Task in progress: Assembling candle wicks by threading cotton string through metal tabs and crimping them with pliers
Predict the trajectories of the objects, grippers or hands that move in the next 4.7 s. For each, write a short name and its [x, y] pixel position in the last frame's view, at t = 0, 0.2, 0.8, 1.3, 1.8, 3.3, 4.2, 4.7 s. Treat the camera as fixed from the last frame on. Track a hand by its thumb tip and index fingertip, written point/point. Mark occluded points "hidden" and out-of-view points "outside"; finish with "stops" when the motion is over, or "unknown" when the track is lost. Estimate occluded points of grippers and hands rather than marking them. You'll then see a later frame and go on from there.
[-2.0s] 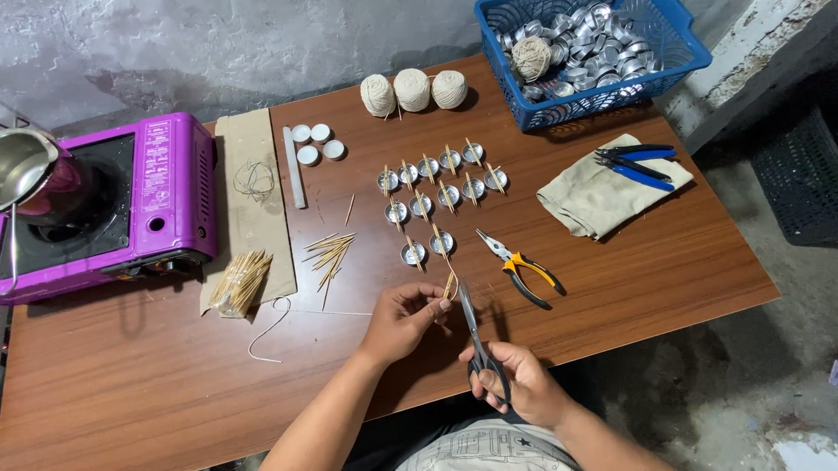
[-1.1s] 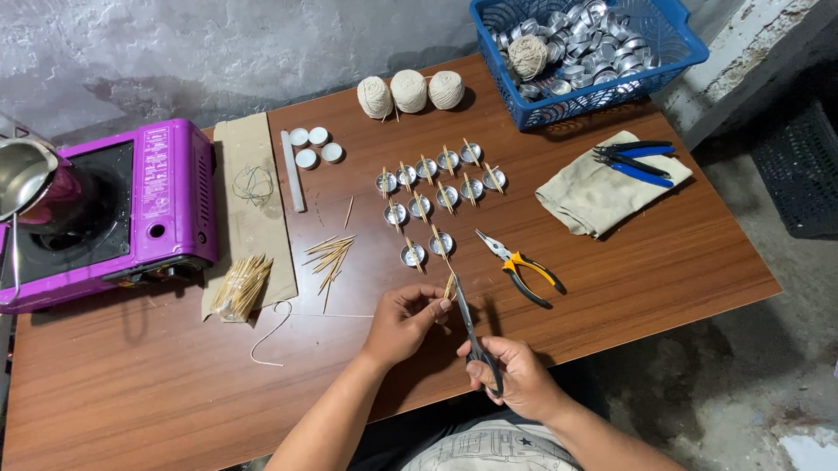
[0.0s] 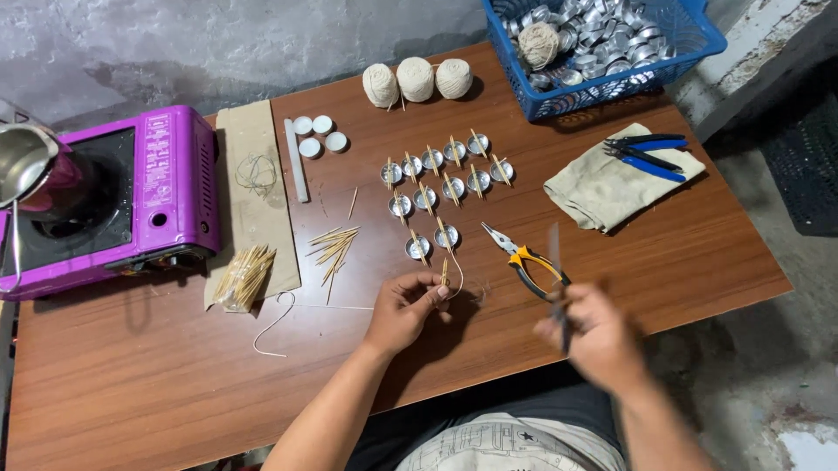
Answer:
black-handled scissors: [559, 290] [600, 280] [588, 271] stops
yellow and black needle-nose pliers: [520, 256] [520, 256] [520, 256] [535, 258] [504, 336] [478, 342] [475, 350] [487, 322]
toothpick wick holder: [444, 275] [445, 277] [447, 276] [448, 281] [449, 316] [442, 318] [438, 300] [436, 290]
left hand: [446, 289]/[449, 292] [446, 291]/[448, 292] [452, 292]/[451, 286] [451, 296]/[451, 290] [448, 333]/[451, 326] [447, 328]/[453, 320] [426, 320]/[438, 297] [425, 290]/[428, 280]
right hand: [537, 330]/[555, 296] [600, 306]/[609, 280] [548, 290]/[547, 259] [535, 271]/[546, 267] [525, 336]/[526, 354] [493, 334]/[490, 355] [478, 344]/[479, 361] [493, 327]/[496, 340]

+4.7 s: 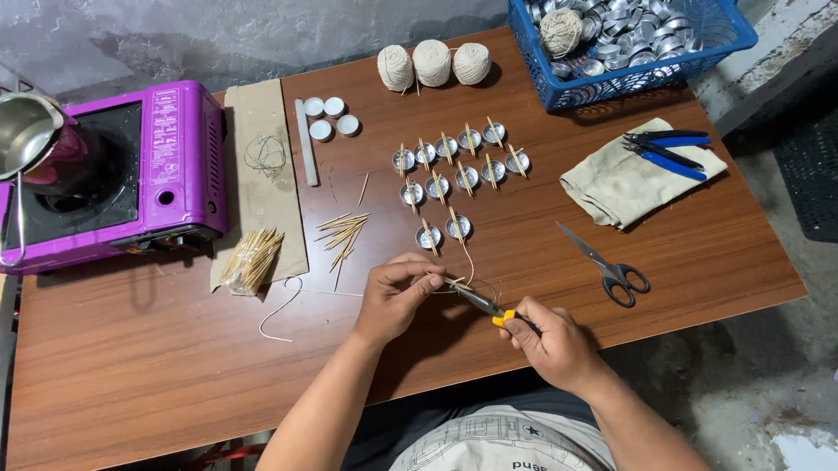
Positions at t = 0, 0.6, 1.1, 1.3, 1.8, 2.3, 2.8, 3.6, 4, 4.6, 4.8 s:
yellow and black needle-nose pliers: [503, 317] [493, 328] [486, 337] [486, 340] [496, 343] [500, 330] [506, 317] [488, 334] [538, 266] stops
toothpick wick holder: [452, 281] [455, 294] [451, 309] [452, 314] [459, 323] [449, 303] [454, 286] [434, 276] [443, 264] [454, 267] [455, 265]
left hand: [441, 281]/[444, 271] [456, 308]/[460, 306] [427, 294]/[459, 301] [435, 298]/[461, 302] [449, 327]/[463, 318] [449, 304]/[450, 301] [439, 284]/[442, 278] [434, 288]/[438, 284] [443, 277]/[441, 264] [453, 284]/[451, 269] [452, 282]/[450, 267]
right hand: [508, 322]/[509, 335] [501, 334]/[495, 342] [494, 341]/[489, 351] [492, 345]/[489, 349] [498, 357]/[508, 349] [503, 338]/[512, 344] [510, 327]/[520, 328] [517, 325]/[490, 345] [525, 280]/[546, 281] [486, 284]/[485, 268] [466, 277]/[465, 260]

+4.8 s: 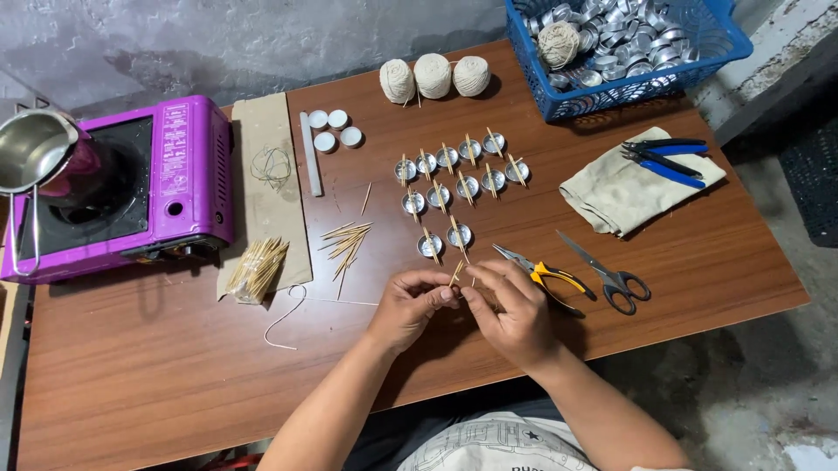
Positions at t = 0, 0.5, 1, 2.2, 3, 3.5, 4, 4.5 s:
toothpick wick holder: [456, 275] [464, 283] [470, 287] [465, 287] [455, 279] stops
left hand: [454, 291]/[452, 276] [460, 295]/[456, 283] [463, 295]/[461, 286] [475, 307]/[470, 294] [469, 301]/[461, 290] [456, 295]/[447, 290] stops
right hand: [466, 287]/[465, 270] [462, 284]/[467, 281] [468, 289]/[468, 290] [472, 279]/[467, 286] [469, 285]/[465, 275] [565, 159]/[567, 149] [620, 37]/[611, 12] [626, 29]/[617, 42]

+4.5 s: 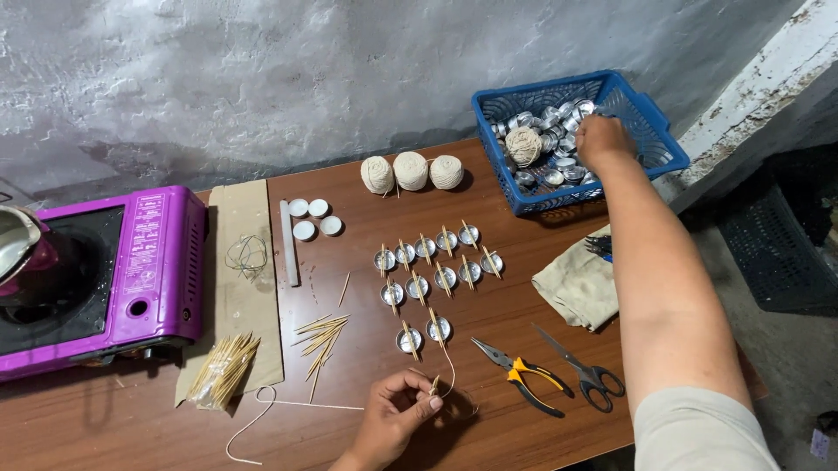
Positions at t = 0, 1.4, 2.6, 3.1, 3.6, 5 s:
toothpick wick holder: [435, 386] [423, 374] [417, 369] [429, 376] [463, 319] [465, 311]
aluminium tealight cup: hidden [473, 301] [463, 315] stops
left hand: [443, 401]/[434, 399] [430, 385]/[421, 383] [424, 378]/[414, 377] [431, 387]/[429, 367] [423, 383]/[423, 363] [421, 379]/[421, 363]
right hand: [585, 139]/[578, 149] [487, 312]/[475, 293] [425, 403]/[415, 393] [423, 397]/[419, 402] [474, 339]/[471, 342] [468, 331]/[476, 334]

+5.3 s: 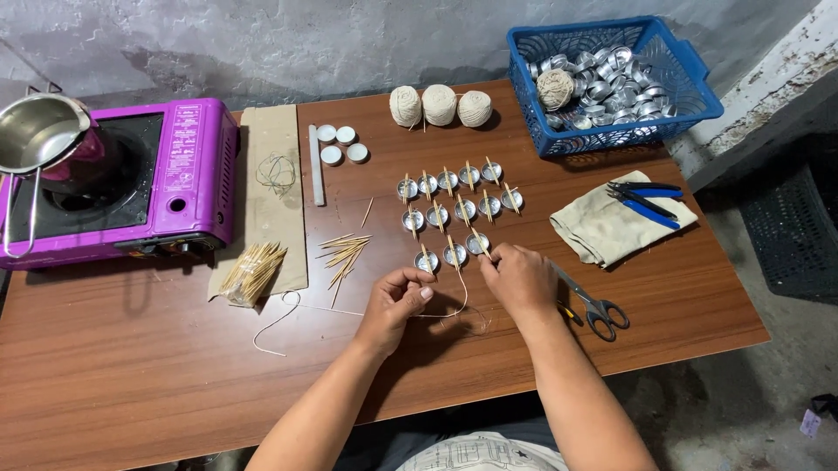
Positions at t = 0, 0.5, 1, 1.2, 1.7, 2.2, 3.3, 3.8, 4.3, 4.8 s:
left hand: [433, 291]/[433, 280] [432, 290]/[433, 280] [426, 289]/[413, 255] [425, 289]/[408, 251] [425, 281]/[411, 246] [426, 274]/[412, 242] [424, 264]/[410, 240] [426, 270]/[412, 244] stops
right hand: [483, 262]/[491, 264] [480, 264]/[488, 263] [476, 266]/[485, 234] [470, 267]/[474, 261] [464, 277]/[463, 273] [463, 274]/[463, 270] [457, 277]/[456, 262] [477, 269]/[480, 270] [471, 263]/[483, 234] [475, 251]/[489, 230]

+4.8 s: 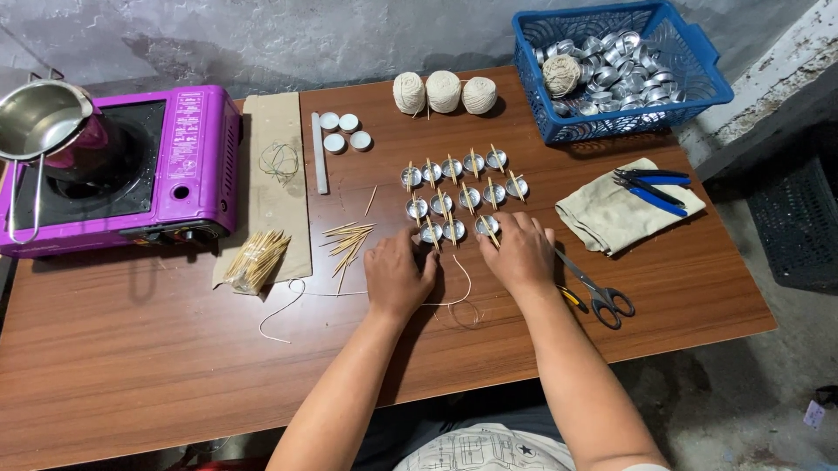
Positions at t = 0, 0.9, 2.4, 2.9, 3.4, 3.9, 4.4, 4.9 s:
left hand: [434, 259]/[418, 234] [434, 257]/[417, 232] [431, 264]/[416, 238] [423, 268]/[414, 242] [456, 311]/[453, 293] [467, 334]/[458, 312] [454, 292]/[443, 298] [464, 293]/[468, 289]
right hand: [481, 238]/[494, 217] [479, 238]/[494, 217] [483, 240]/[486, 231] [499, 234]/[503, 225] [481, 296]/[480, 286] [475, 315]/[472, 302] [461, 324]/[457, 299] [477, 298]/[470, 292]

